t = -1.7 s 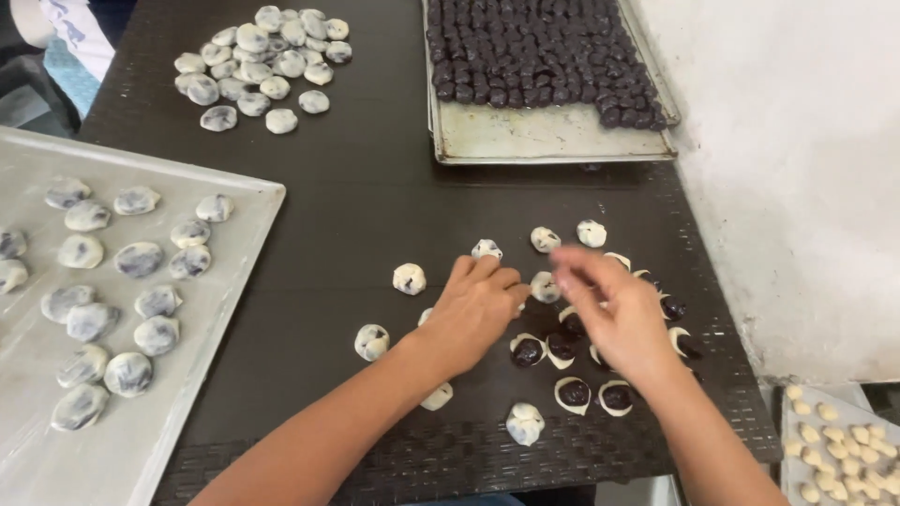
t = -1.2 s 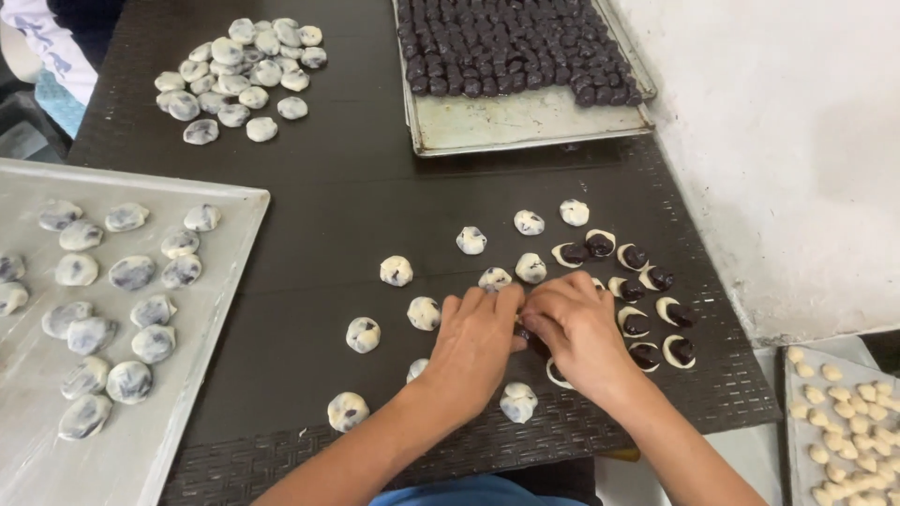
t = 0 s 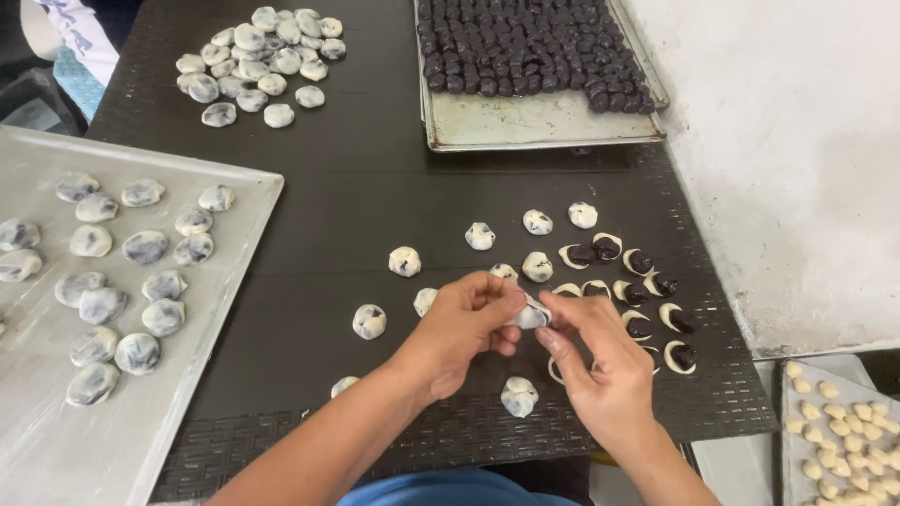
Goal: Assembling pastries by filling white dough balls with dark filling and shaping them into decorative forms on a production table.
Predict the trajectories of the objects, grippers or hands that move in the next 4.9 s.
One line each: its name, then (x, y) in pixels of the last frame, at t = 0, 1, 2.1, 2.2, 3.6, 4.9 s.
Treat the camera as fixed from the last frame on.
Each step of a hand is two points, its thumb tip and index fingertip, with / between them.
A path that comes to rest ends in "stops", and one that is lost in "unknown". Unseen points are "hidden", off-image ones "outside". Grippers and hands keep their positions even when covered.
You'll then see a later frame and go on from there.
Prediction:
filled dough ball: (529, 313) (516, 322) hidden hidden (512, 329) (512, 329)
filled dough ball: hidden hidden (573, 335) (572, 334) (463, 239) (436, 219)
left hand: (524, 295)/(521, 300) (494, 332)/(506, 315) (542, 329)/(552, 332) (555, 327)/(554, 335) (462, 212)/(478, 216) (426, 223)/(429, 222)
right hand: (544, 331)/(545, 298) (513, 327)/(517, 317) (576, 317)/(553, 307) (574, 319)/(550, 314) (470, 229)/(459, 221) (438, 212)/(439, 207)

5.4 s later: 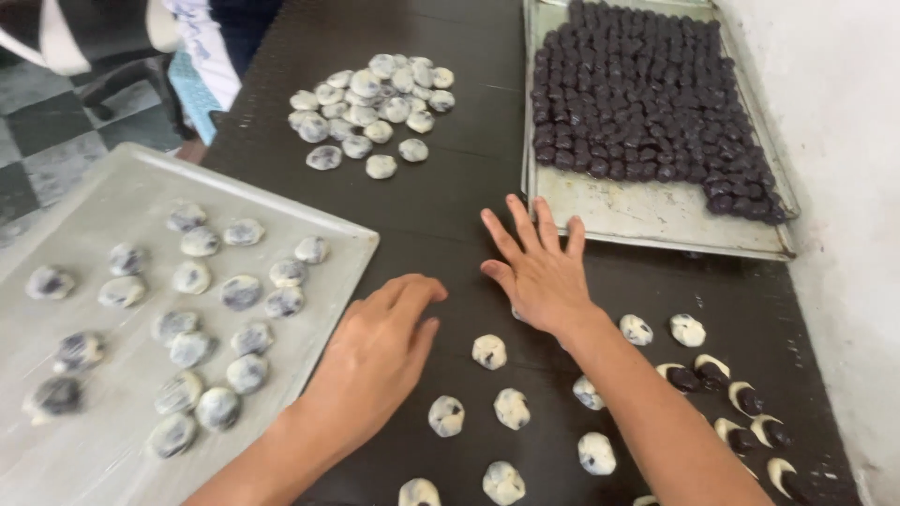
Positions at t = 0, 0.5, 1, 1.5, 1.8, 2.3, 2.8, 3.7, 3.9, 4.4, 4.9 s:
large metal baking tray: (141, 337) (141, 337) (121, 455) (180, 407) stops
filled dough ball: (517, 312) (517, 312) (517, 312) (517, 312) (517, 312) (517, 312) (528, 306) (264, 424) (279, 413) stops
filled dough ball: (570, 335) (570, 335) (570, 335) (570, 335) (570, 335) (570, 335) (570, 335) (570, 335) (570, 335) (570, 335) (498, 322)
filled dough ball: (489, 351) (489, 351) (489, 351) (489, 351) (489, 351) (489, 356) (490, 361) (151, 360) (65, 359) (89, 354) (89, 354)
filled dough ball: (446, 416) (446, 416) (446, 416) (446, 416) (444, 418) (242, 281) (222, 383) stops
left hand: (426, 325)/(441, 299) outside outside outside outside/(409, 486) (140, 445)/(114, 423) (478, 367)/(471, 346) (93, 349)/(80, 345) (166, 370)/(142, 360) (399, 415)/(439, 388) (467, 441)/(485, 401)
right hand: (485, 261)/(486, 214) (417, 333)/(401, 317) (379, 417)/(366, 395) (450, 395)/(445, 361) (437, 434)/(443, 419) (209, 324)/(200, 308) (531, 312)/(536, 282) (213, 444)/(227, 427) (452, 385)/(441, 369) (588, 310)/(588, 287) (487, 345)/(488, 312)

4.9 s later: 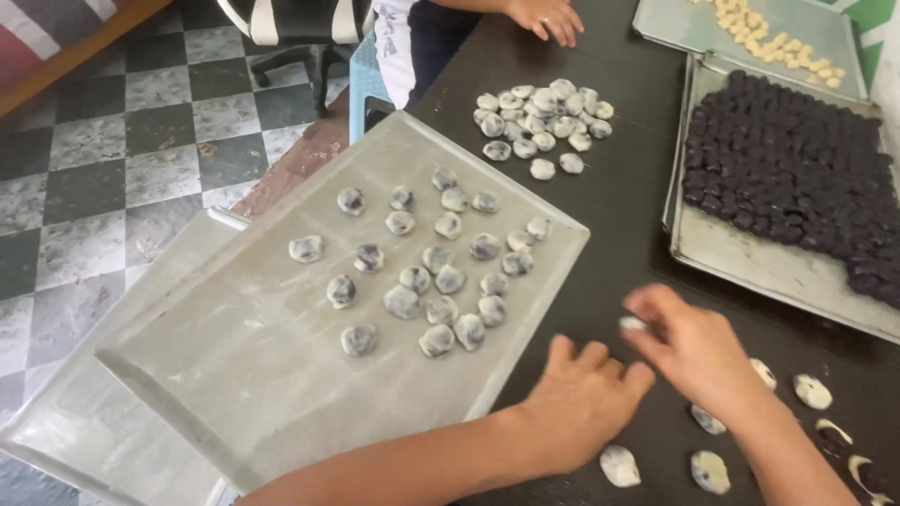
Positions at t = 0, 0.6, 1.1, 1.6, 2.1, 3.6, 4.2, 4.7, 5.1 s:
filled dough ball: (710, 471) (710, 471) (710, 471) (716, 475) (721, 479) (404, 175) stops
filled dough ball: (811, 391) (811, 391) (811, 391) (811, 391) hidden (804, 393) (566, 132) (530, 213) (530, 213)
filled dough ball: (761, 374) (761, 374) (761, 374) (761, 374) (756, 372) (497, 225) stops
filled dough ball: (633, 325) (449, 227) stops
filled dough ball: (707, 419) (707, 419) (708, 418) (562, 308) (433, 210) stops
filled dough ball: outside outside outside outside outside outside outside outside (629, 469)
left hand: (598, 413)/(628, 381) (528, 321)/(533, 323) (642, 501)/(612, 476) (386, 161)/(385, 125) (734, 428)/(731, 423) (752, 453)/(783, 426) (440, 141)/(441, 115) outside outside
right hand: (627, 337)/(633, 310) (578, 265)/(554, 262) (709, 426)/(732, 420) (438, 198)/(436, 192) (763, 376)/(759, 361) (820, 408)/(832, 405) (587, 133)/(578, 118) (831, 415)/(825, 394) (809, 481)/(796, 458)

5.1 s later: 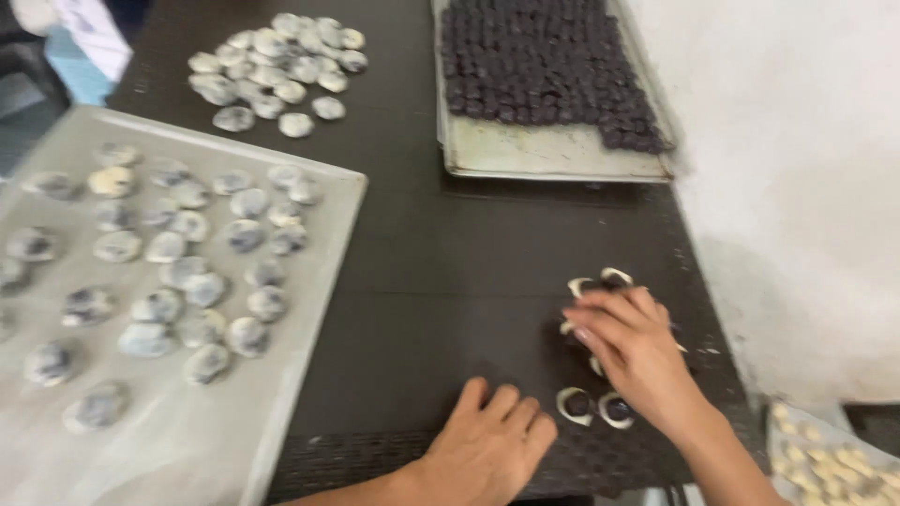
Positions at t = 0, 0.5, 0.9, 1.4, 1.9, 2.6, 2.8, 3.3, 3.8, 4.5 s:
filled dough ball: (449, 387) (333, 314) (238, 254) stops
dough wrapper with dark filling: (578, 335) (578, 335) (578, 335) (584, 338) (607, 331) (563, 327) (548, 341) (497, 353) (487, 349) (483, 354)
left hand: (535, 437)/(533, 429) (201, 202)/(184, 182) (535, 350)/(565, 333) (584, 353)/(584, 326) (585, 337)/(594, 330) (581, 335)/(566, 320) (559, 335)/(560, 323) (474, 357)/(513, 305) (485, 350)/(473, 344) (466, 349)/(481, 326)
right hand: (578, 333)/(568, 318) (556, 374)/(544, 350) (634, 359)/(626, 349) (591, 329)/(596, 329) (598, 353)/(594, 332) (562, 338)/(572, 328) (550, 353)/(557, 333) (491, 362)/(494, 349) (496, 370)/(506, 364) (492, 361)/(488, 351)

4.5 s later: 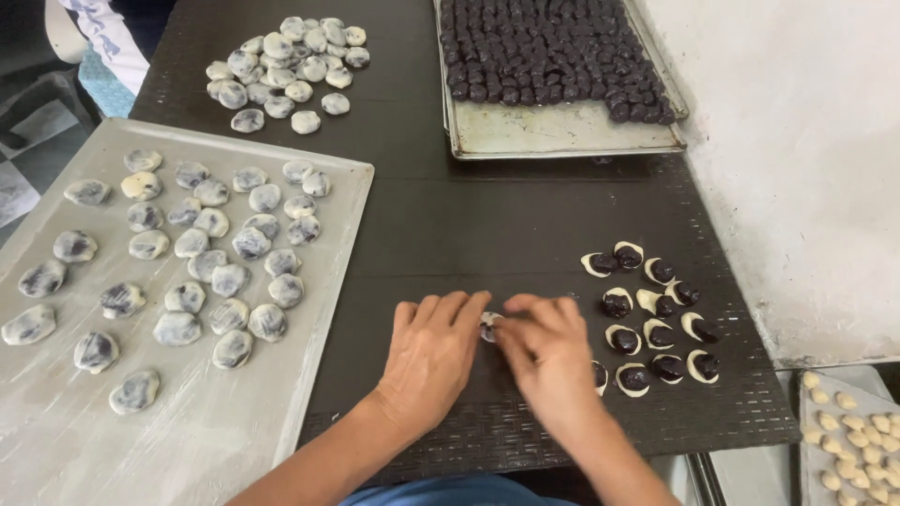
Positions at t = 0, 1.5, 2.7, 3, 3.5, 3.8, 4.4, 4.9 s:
dough wrapper with dark filling: (599, 377) (599, 383) (603, 394) (584, 402) (566, 392) (569, 387) (584, 400) (584, 400)
left hand: (471, 321)/(485, 298) (596, 392)/(582, 381) (602, 370)/(618, 370) (575, 394)/(577, 395) (554, 401)/(549, 384) (554, 397)/(568, 396) (574, 365)/(603, 351) (635, 399)/(646, 346)
right hand: (498, 332)/(493, 322) (604, 371)/(602, 366) (628, 412)/(625, 378) (594, 414)/(602, 418) (590, 415)/(595, 383) (577, 395)/(577, 400) (650, 341)/(644, 334) (661, 384)/(639, 382)

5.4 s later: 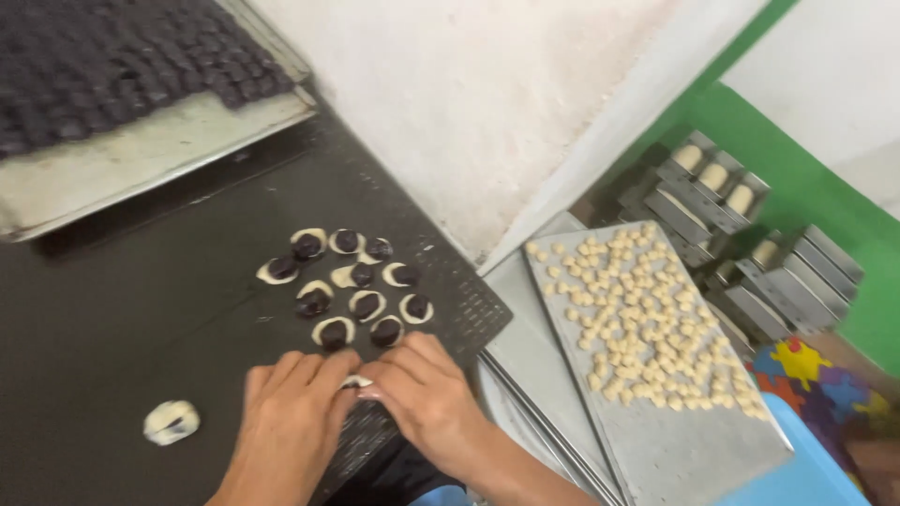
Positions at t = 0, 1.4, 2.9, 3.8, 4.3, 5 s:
dough wrapper with dark filling: (333, 333) (333, 333) (332, 344) (274, 376) (290, 363) (278, 372)
left hand: (352, 391)/(356, 368) (312, 407)/(326, 409) (298, 349)/(311, 358) (281, 351)/(280, 359) (245, 395)/(269, 322) (253, 398)/(255, 358)
right hand: (360, 388)/(358, 374) (348, 414)/(352, 398) (330, 360)/(322, 331) (250, 400)/(242, 366) (272, 366)/(274, 366) (266, 378)/(269, 380)

